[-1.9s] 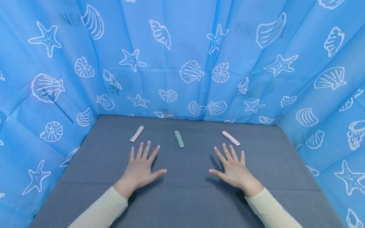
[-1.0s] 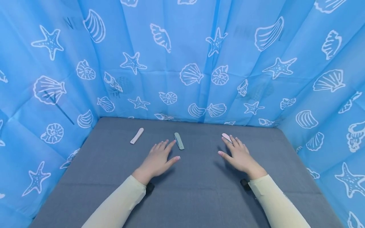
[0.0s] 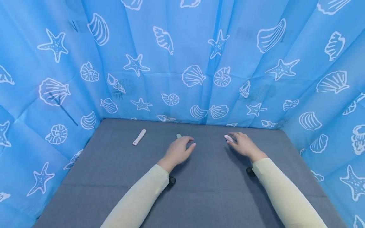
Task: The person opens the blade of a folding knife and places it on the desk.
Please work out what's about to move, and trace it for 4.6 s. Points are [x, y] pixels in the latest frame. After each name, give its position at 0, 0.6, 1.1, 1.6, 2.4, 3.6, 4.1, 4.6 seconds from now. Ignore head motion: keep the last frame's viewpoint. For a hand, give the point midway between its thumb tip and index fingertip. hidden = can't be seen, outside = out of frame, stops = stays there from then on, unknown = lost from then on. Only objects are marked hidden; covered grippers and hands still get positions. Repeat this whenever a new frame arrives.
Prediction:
pink folding knife: [230, 140] [233, 141] [233, 142] [232, 144] [230, 146] stops
left hand: [198, 142] [206, 140] [215, 139] [223, 143] [229, 144] [229, 144] [224, 143] [225, 145]
right hand: [232, 137] [234, 136] [234, 138] [234, 143] [232, 145] [230, 144] [233, 142] [234, 143]

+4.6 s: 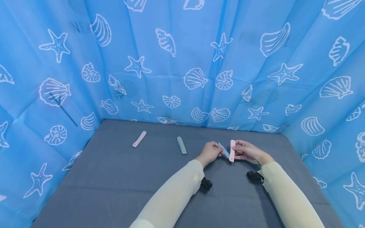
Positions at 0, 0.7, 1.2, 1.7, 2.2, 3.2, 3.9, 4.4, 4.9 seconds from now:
pink folding knife: [231, 153] [230, 151] [230, 151] [231, 155] [230, 153] [229, 143] [232, 143] [237, 144] [237, 147]
left hand: [226, 149] [221, 144] [220, 144] [221, 148] [220, 147] [218, 142] [219, 142] [216, 144] [211, 145]
right hand: [235, 146] [239, 142] [243, 144] [244, 149] [245, 148] [246, 142] [248, 145] [254, 145] [253, 149]

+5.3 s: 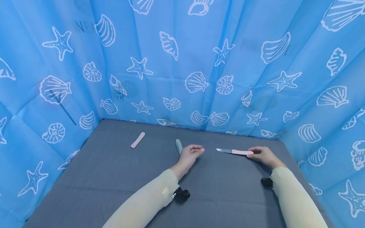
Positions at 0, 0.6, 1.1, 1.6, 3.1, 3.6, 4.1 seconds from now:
left hand: [207, 148] [201, 149] [195, 148] [189, 145] [178, 142] [179, 144] [182, 144]
right hand: [251, 154] [251, 153] [252, 151] [249, 144] [196, 144] [188, 145] [186, 148]

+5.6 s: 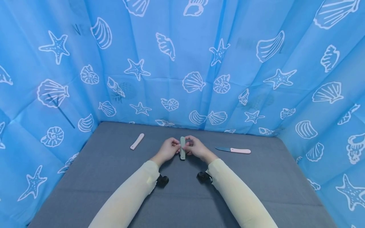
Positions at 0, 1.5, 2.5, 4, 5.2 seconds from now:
green folding knife: [182, 148] [185, 151] [186, 145] [186, 144] [185, 137]
left hand: [184, 145] [185, 146] [177, 139] [176, 141] [174, 137]
right hand: [186, 143] [190, 143] [200, 137] stops

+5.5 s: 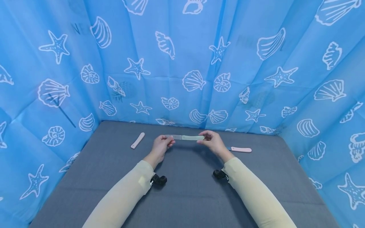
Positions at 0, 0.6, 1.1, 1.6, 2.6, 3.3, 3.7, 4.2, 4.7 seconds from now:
left hand: [175, 137] [168, 142] [162, 140] [150, 137] [140, 141] [140, 143] stops
right hand: [201, 138] [203, 143] [200, 146] [201, 145] [202, 141] [179, 140] [163, 140] [152, 141] [150, 139]

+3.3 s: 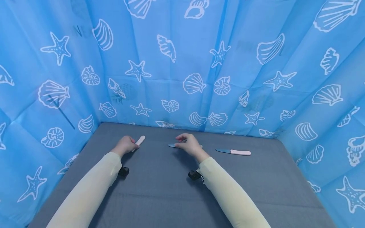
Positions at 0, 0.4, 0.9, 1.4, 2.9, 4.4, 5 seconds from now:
pale pink folding knife: [138, 143] [137, 144] [138, 145] [139, 147] [144, 152] [143, 153] [144, 145]
left hand: [140, 145] [139, 146] [139, 147] [141, 148] [148, 145] [138, 146] [136, 139]
right hand: [179, 142] [163, 142] [152, 143] [150, 141] [150, 143] [157, 145] [159, 140]

